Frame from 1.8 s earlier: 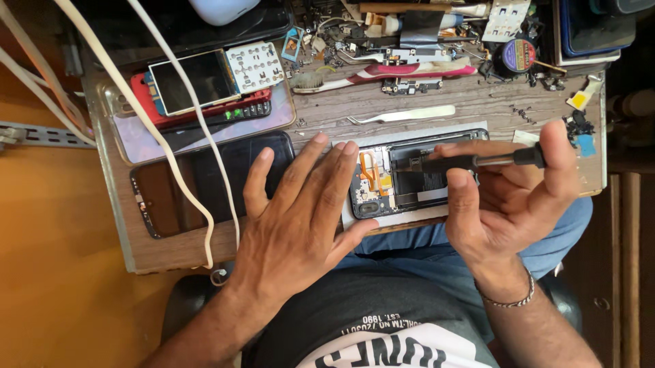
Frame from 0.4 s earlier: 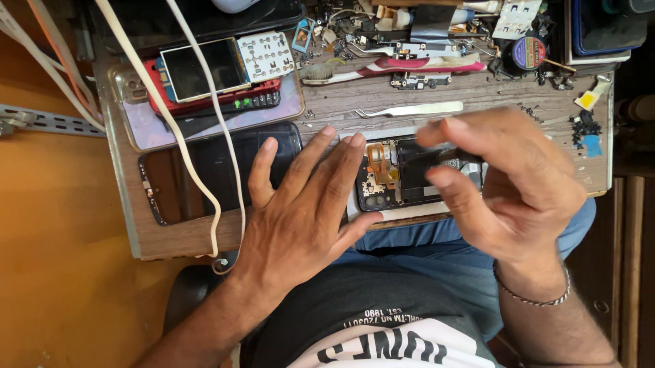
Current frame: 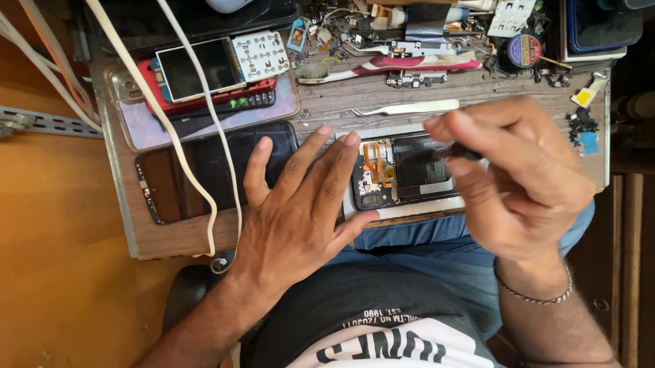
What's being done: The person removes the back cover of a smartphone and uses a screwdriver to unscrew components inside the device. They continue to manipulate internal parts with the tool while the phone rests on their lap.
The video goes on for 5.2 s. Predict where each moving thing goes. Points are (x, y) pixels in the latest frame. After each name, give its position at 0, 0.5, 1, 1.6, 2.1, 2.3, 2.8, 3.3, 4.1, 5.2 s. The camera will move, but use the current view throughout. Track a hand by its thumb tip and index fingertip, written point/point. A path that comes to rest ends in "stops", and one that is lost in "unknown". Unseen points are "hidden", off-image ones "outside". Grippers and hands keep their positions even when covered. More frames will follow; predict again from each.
black precision screwdriver: (450, 152) (435, 153) (438, 165) (439, 154) (440, 154) (442, 160) (447, 156) (482, 153) (577, 158) hidden
left hand: (375, 218)/(348, 142) (374, 218)/(346, 140) (374, 221)/(343, 140) (374, 220)/(344, 141) (374, 219)/(345, 143) (376, 209)/(361, 157) (392, 174)/(385, 158) (388, 169)/(382, 158) (382, 152)/(385, 144) (379, 184)/(377, 149)
right hand: (443, 154)/(457, 119) (438, 157)/(453, 113) (428, 162)/(442, 120) (432, 160)/(461, 102) (437, 157)/(464, 112) (424, 160)/(455, 113) (444, 153)/(469, 108) (477, 156)/(523, 104) (578, 167)/outside (480, 164)/(484, 151)

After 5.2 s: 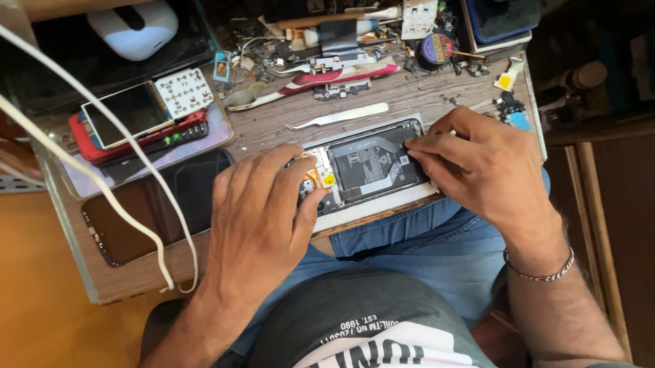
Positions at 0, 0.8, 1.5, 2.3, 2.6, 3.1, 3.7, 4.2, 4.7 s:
black precision screwdriver: hidden hidden (507, 90) (384, 125) (417, 110) (474, 77) (450, 72) (450, 74) (448, 78)
left hand: (319, 194)/(308, 161) (339, 228)/(299, 146) (333, 228)/(300, 149) (332, 227)/(295, 144) (332, 227)/(295, 142) (334, 227)/(298, 133) (341, 225)/(299, 127) (337, 221)/(292, 120) (336, 218)/(291, 117)
right hand: (415, 157)/(415, 144) (438, 113)/(444, 108) (520, 88)/(538, 56) (391, 111)/(416, 64) (434, 97)/(473, 46) (522, 68)/(509, 43) (512, 70)/(496, 44) (505, 70)/(487, 43) (507, 72)/(487, 45)

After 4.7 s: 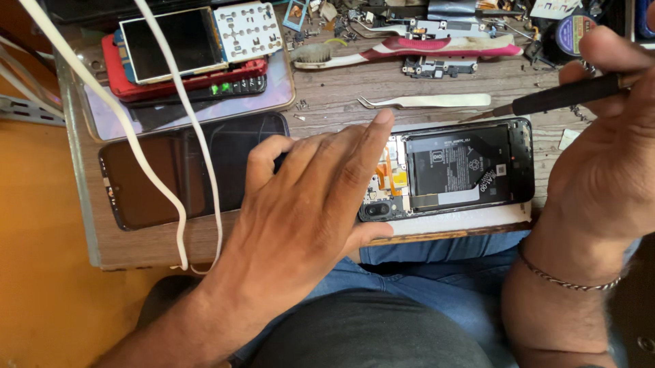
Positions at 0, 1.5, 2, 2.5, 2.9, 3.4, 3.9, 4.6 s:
black precision screwdriver: (558, 97) (472, 133) (457, 125) (454, 122) (457, 116) (457, 121) (469, 105) (471, 105)
right hand: (650, 107)/(627, 66) (479, 125)/(530, 67) (435, 123)/(469, 52) (442, 105)/(474, 39) (426, 108)/(472, 21) (438, 110)/(478, 26) (466, 104)/(515, 21) (480, 100)/(531, 28)

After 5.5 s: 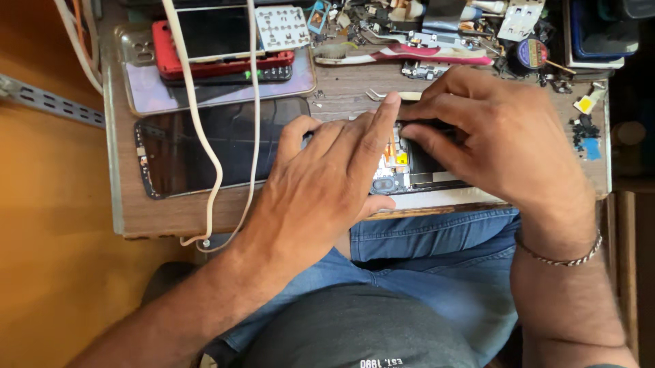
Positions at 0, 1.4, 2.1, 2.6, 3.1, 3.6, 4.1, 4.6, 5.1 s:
black precision screwdriver: hidden hidden hidden hidden hidden (628, 115) (608, 128) (604, 122) (599, 112)
left hand: (392, 213)/(387, 95) (394, 213)/(393, 97) (394, 214)/(395, 99) (393, 211)/(398, 89) (395, 209)/(401, 91) (395, 209)/(402, 87) (394, 209)/(401, 88) stops
right hand: (416, 132)/(414, 111) (421, 147)/(429, 131) (435, 130)/(445, 117) (542, 110)/(563, 96) (549, 110)/(565, 107) (576, 136)/(570, 98) (558, 169)/(555, 121) (544, 171)/(548, 107) (544, 157)/(558, 91)

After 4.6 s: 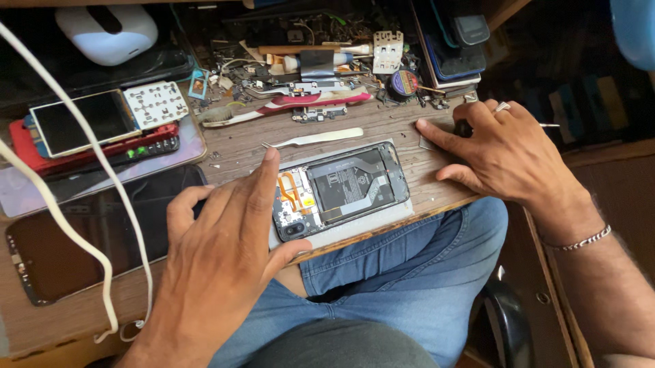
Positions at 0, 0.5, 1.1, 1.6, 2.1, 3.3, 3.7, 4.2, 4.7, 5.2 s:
black precision screwdriver: (465, 128) (456, 122) hidden hidden hidden hidden hidden hidden (431, 129) (352, 202)
small metal bracket: hidden hidden hidden hidden hidden (393, 117) (391, 122) (376, 128) (353, 139) (353, 139)
left hand: (306, 256)/(265, 153) (305, 254)/(262, 154) (304, 253)/(253, 154) (300, 254)/(246, 155) (300, 257)/(248, 158) (296, 252)/(252, 153) (301, 254)/(254, 151) (303, 253)/(257, 153) (301, 254)/(244, 153) (301, 253)/(241, 153)
right hand: (435, 179)/(423, 123) (428, 168)/(422, 110) (315, 189)/(307, 160) (301, 189)/(307, 165) (312, 179)/(308, 166) (404, 117)/(409, 104) (403, 121)/(410, 114) (399, 98)/(414, 91) (451, 125)/(457, 93) (362, 189)/(380, 152)

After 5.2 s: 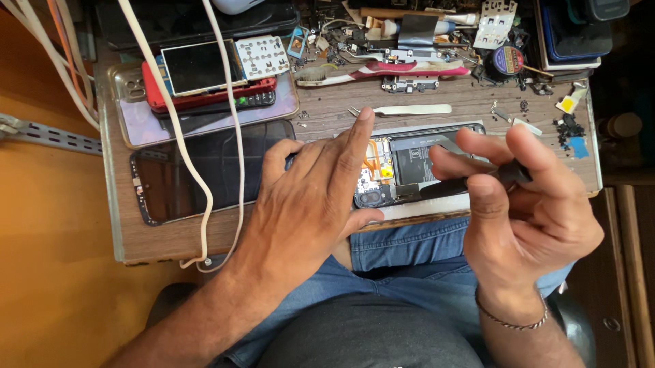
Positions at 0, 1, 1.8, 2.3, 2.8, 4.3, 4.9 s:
black precision screwdriver: (463, 185) (461, 189) (440, 197) (443, 193) (441, 199) (446, 177) (433, 183)
right hand: (478, 174)/(511, 138) (476, 180)/(507, 144) (436, 192)/(449, 156) (444, 200)/(461, 153) (435, 197)/(468, 147) (463, 167)/(493, 122) (399, 216)/(388, 192)

